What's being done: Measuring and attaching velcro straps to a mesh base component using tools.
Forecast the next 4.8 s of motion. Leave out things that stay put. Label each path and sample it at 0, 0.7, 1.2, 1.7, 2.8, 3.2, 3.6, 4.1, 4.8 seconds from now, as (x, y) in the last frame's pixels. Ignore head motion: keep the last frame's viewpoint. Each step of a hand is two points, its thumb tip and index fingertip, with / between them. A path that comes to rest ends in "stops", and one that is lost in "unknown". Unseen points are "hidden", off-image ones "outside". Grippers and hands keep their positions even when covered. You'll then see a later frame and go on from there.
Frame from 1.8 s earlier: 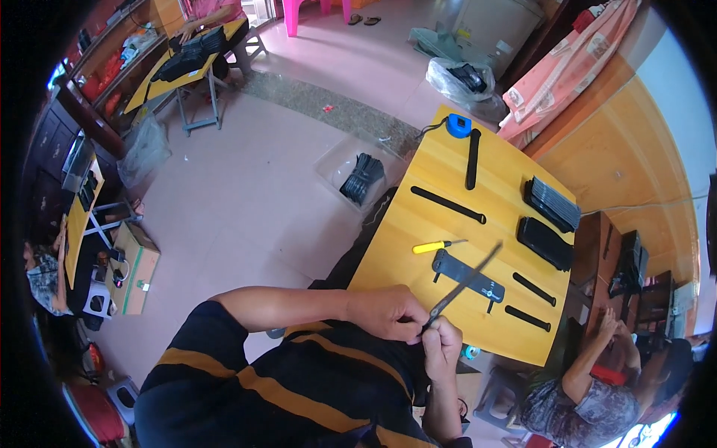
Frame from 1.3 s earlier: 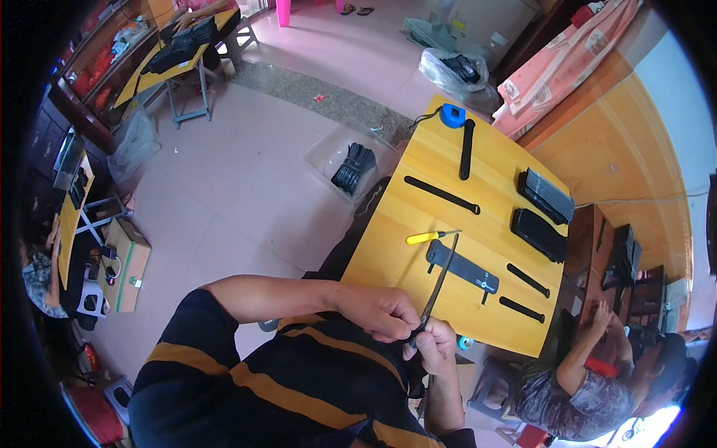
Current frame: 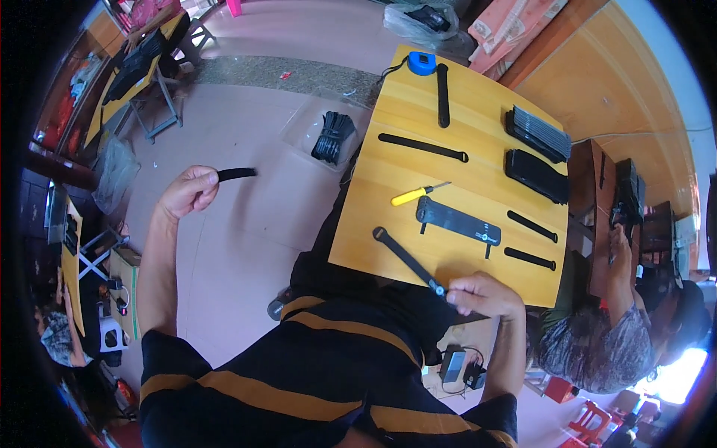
black velcro strap with logo: (224, 175) (387, 235) (454, 243) (461, 260) (452, 239) stops
black velcro strap with logo: (411, 263) (432, 258) stops
left hand: (215, 171)/(203, 194) (378, 265)/(347, 260) (430, 321)/(409, 304) (406, 234)/(400, 239) (412, 218)/(404, 222) stops
right hand: (446, 295)/(458, 307) (462, 262)/(478, 244) (460, 252)/(470, 245) (472, 259)/(471, 251) (492, 246)/(488, 254) (491, 246)/(486, 253) unknown

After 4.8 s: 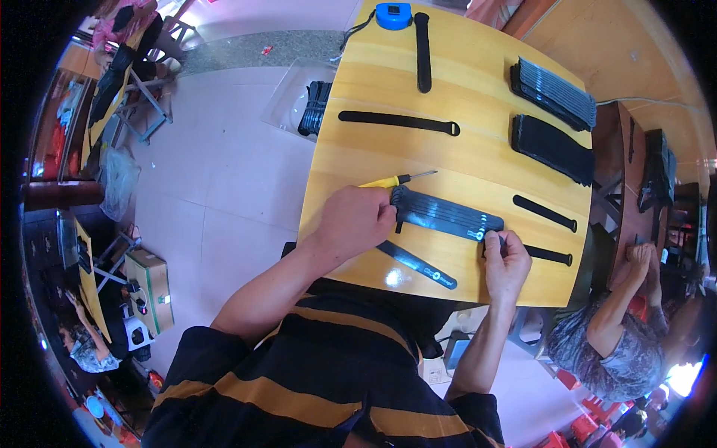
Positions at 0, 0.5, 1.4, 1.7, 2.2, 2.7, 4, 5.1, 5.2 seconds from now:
left hand: (390, 209)/(379, 213) (393, 205)/(382, 210) (394, 201)/(385, 201) (396, 200)/(386, 200) (396, 202)/(388, 201) (397, 202)/(388, 204) (476, 201)/(498, 184) (430, 180)/(442, 151) (399, 182)/(403, 152)
right hand: (491, 233)/(489, 245) (492, 227)/(493, 238) (494, 222)/(497, 234) (493, 221)/(495, 233) (498, 226)/(508, 231) (435, 169)/(453, 140) (491, 181)/(504, 161) stops

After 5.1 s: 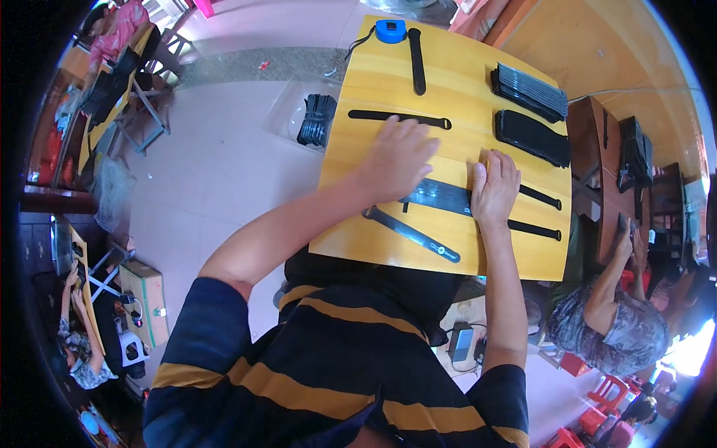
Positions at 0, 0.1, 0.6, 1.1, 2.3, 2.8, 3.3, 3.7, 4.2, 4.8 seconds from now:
black velcro strap with logo: (410, 233) (410, 233) (410, 233) (410, 233) (410, 242) (444, 224) (443, 211) stops
yellow-handled screwdriver: (397, 167) (397, 167) (389, 109) (391, 93) stops
left hand: (428, 168)/(436, 142) (400, 171)/(403, 144) (370, 116)/(371, 107) (375, 97)/(379, 84) (381, 226)/(382, 224) (383, 204)/(380, 212) (385, 203)/(380, 210) stops
right hand: (478, 165)/(487, 152) (480, 163)/(489, 152) (481, 164)/(488, 154) (484, 162)/(489, 154) (431, 246)/(437, 241) (481, 236)/(483, 231) (492, 225)/(489, 222) (491, 223)/(487, 222) stops

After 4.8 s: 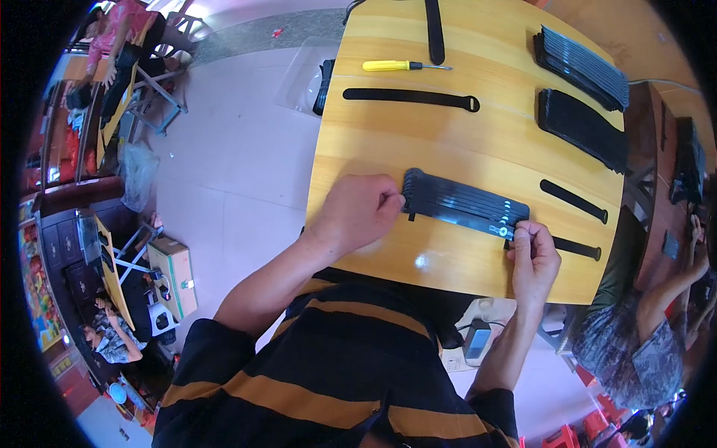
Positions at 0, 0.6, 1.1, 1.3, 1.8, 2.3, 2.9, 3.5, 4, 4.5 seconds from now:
black velcro strap with logo: (570, 246) (570, 246) (570, 246) (570, 246) (570, 246) (570, 246) (570, 246) (570, 246) (570, 246) (546, 275)
left hand: (399, 199)/(390, 203) (399, 197)/(391, 201) (403, 191)/(394, 194) (407, 192)/(394, 193) (427, 170)/(431, 146) (469, 168)/(479, 143) (475, 174)/(484, 148) (461, 168)/(468, 138) (443, 158)/(444, 125) (368, 211)/(370, 181)
right hand: (521, 227)/(517, 228) (518, 223)/(518, 227) (520, 218)/(524, 224) (521, 216)/(529, 224) (501, 177)/(525, 155) (483, 157)/(495, 128) (514, 164)/(520, 141) (514, 162)/(520, 141) (552, 189)/(570, 174) (528, 276)/(562, 259)

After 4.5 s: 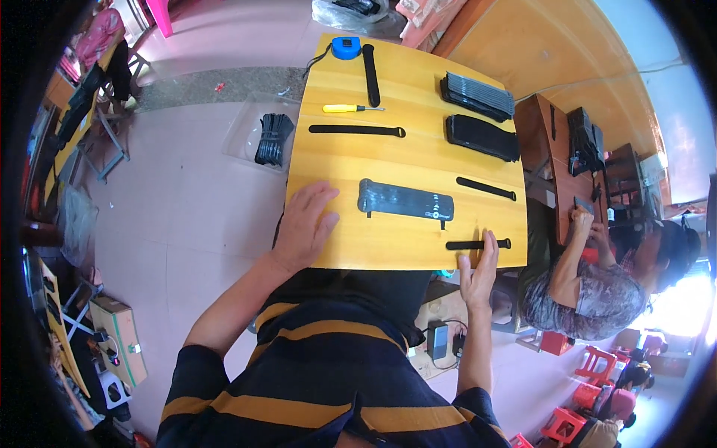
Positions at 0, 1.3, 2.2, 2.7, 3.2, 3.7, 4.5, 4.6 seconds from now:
black velcro strap with logo: (478, 244) (434, 248) (408, 217) stops
left hand: (333, 217)/(333, 193) (381, 247)/(386, 255) (356, 216)/(350, 222) (355, 215)/(346, 224) (358, 214)/(348, 223) (353, 215)/(345, 223) (357, 211)/(348, 219) (357, 211)/(348, 219)
right hand: (465, 255)/(488, 234) (464, 246)/(463, 240) (455, 222)/(451, 219) stops

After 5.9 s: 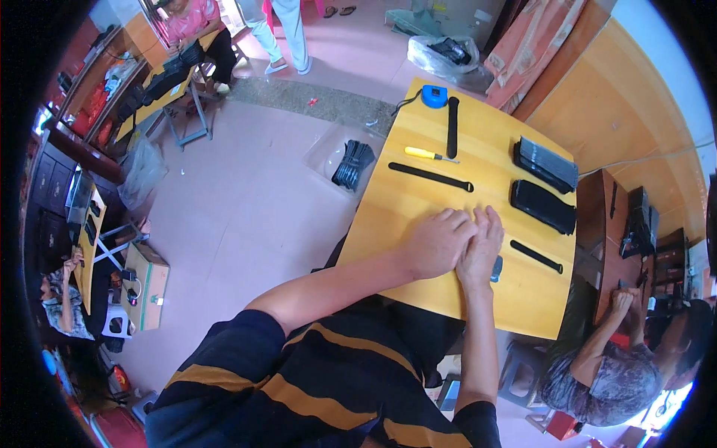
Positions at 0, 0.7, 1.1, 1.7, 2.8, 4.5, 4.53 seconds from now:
black velcro strap with logo: (537, 256) (537, 256) (537, 256) (537, 256) (534, 256) (478, 299) (476, 298)
left hand: (464, 241)/(468, 232) (457, 234)/(467, 218) (457, 232)/(467, 220) (488, 259)/(498, 240) (432, 226)/(438, 215) (429, 299)/(434, 301) (427, 294)/(432, 299)
right hand: (469, 229)/(481, 212) (484, 232)/(491, 218) (503, 236)/(511, 225) (501, 240)/(509, 229) (525, 259)/(532, 248) (491, 298)/(496, 294) (491, 298)/(495, 293)

